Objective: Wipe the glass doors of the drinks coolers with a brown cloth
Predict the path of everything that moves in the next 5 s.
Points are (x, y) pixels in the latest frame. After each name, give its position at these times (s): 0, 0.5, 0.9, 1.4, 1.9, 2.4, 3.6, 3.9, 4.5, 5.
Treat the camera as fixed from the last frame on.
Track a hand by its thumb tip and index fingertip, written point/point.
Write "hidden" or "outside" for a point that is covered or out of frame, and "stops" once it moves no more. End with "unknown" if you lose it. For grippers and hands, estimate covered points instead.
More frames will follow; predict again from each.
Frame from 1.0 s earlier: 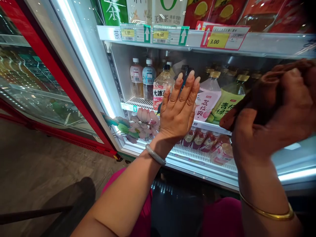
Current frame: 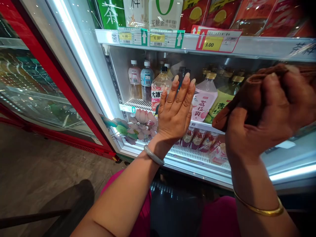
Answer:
brown cloth: (264, 91) (258, 93) (258, 94) (249, 96) (246, 97) (260, 95) (255, 97) (270, 91) (263, 91) (265, 91)
right hand: (233, 111)/(258, 81) (222, 116)/(243, 88) (223, 114)/(238, 91) (221, 117)/(233, 94) (213, 119)/(222, 98) (226, 115)/(235, 93) (220, 117)/(233, 94) (232, 113)/(252, 86) (234, 108)/(240, 85) unknown

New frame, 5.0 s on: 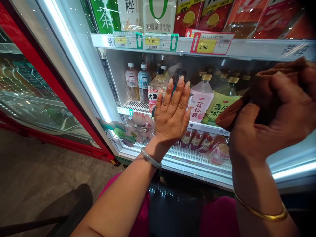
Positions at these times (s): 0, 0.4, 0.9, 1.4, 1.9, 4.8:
brown cloth: (258, 93) (259, 93) (260, 93) (258, 89) (254, 68) hidden
left hand: (187, 112)/(192, 82) (187, 112)/(192, 83) (186, 111)/(191, 84) (180, 109)/(185, 86) (178, 110)/(186, 86) outside

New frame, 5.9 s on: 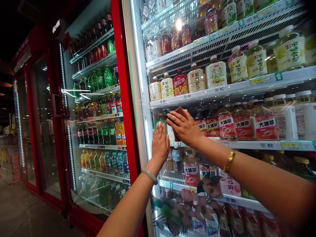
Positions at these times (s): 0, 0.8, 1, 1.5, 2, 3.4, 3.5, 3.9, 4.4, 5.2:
brown cloth: (178, 117) (181, 128) (186, 115) (204, 114) (225, 109) (275, 130) (296, 126) (285, 119) (281, 117) outside
left hand: (167, 136)/(164, 124) (173, 138)/(172, 126) (179, 132)/(177, 119) (188, 130)/(186, 116) (202, 127)/(202, 112) (241, 127)/(241, 108) (242, 126)/(241, 107) (252, 123)/(251, 104) (254, 122)/(254, 102) (278, 123)/(281, 101)
right hand: (173, 130)/(166, 123) (180, 140)/(172, 133) (183, 127)/(177, 118) (197, 127)/(191, 116) (218, 123)/(211, 112) (266, 142)/(258, 128) (277, 138)/(271, 123) (274, 131)/(268, 118) (270, 128)/(264, 116) (312, 109)/(306, 96)

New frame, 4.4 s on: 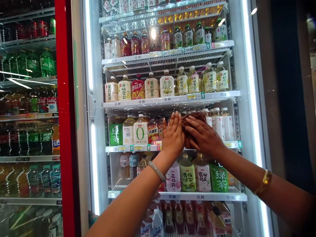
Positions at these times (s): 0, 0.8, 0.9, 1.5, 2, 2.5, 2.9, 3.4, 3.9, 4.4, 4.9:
brown cloth: (195, 127) (218, 116) (214, 111) (219, 119) (231, 117) (233, 115) (238, 129) (234, 132) (236, 132) (241, 140) (239, 120)
left hand: (182, 130)/(182, 115) (195, 132)/(196, 115) (197, 130)/(197, 113) (205, 130)/(204, 114) (207, 129)/(208, 113) (210, 131)/(211, 114) (206, 132)/(207, 115) (206, 133)/(206, 116) (214, 136)/(215, 119) (222, 140)/(227, 123) (220, 127)/(223, 111)
right hand: (190, 135)/(186, 126) (210, 123)/(207, 113) (208, 119)/(205, 109) (212, 126)/(208, 116) (224, 123)/(220, 113) (225, 120)/(224, 110) (231, 136)/(225, 126) (228, 138)/(222, 129) (231, 138)/(224, 132) (232, 154)/(232, 139) (235, 131)/(231, 117)

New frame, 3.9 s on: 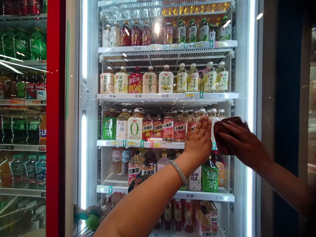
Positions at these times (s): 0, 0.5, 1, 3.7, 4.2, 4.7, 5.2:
brown cloth: (230, 134) (234, 142) (234, 122) hidden hidden (210, 96) (205, 98)
left hand: (208, 136)/(210, 119) (216, 141)/(222, 124) (215, 128)/(219, 112) unknown
right hand: (224, 139)/(218, 133) (224, 156)/(225, 141) (229, 133)/(227, 118) unknown

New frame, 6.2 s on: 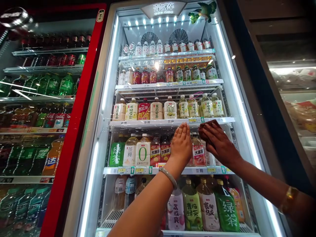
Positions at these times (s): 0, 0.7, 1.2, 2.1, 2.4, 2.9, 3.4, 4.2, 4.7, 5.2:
brown cloth: (209, 131) (198, 122) (205, 124) (205, 136) (196, 121) (184, 121) (177, 121) (166, 132) (167, 130) (164, 133)
left hand: (189, 138)/(188, 126) (189, 138)/(188, 127) (190, 138)/(189, 126) (187, 139)/(190, 127) (181, 135)/(181, 123) (174, 135)/(175, 123) (165, 134)/(166, 123) (153, 139)/(155, 127) (149, 141)/(151, 129) (148, 143)/(148, 130)
right hand: (207, 142)/(202, 128) (194, 132)/(193, 118) (200, 134)/(199, 120) (204, 149)/(198, 135) (190, 132)/(189, 117) (179, 133)/(177, 117) (172, 132)/(169, 116) (165, 144)/(158, 131) (164, 142)/(159, 129) (162, 146)/(156, 134)

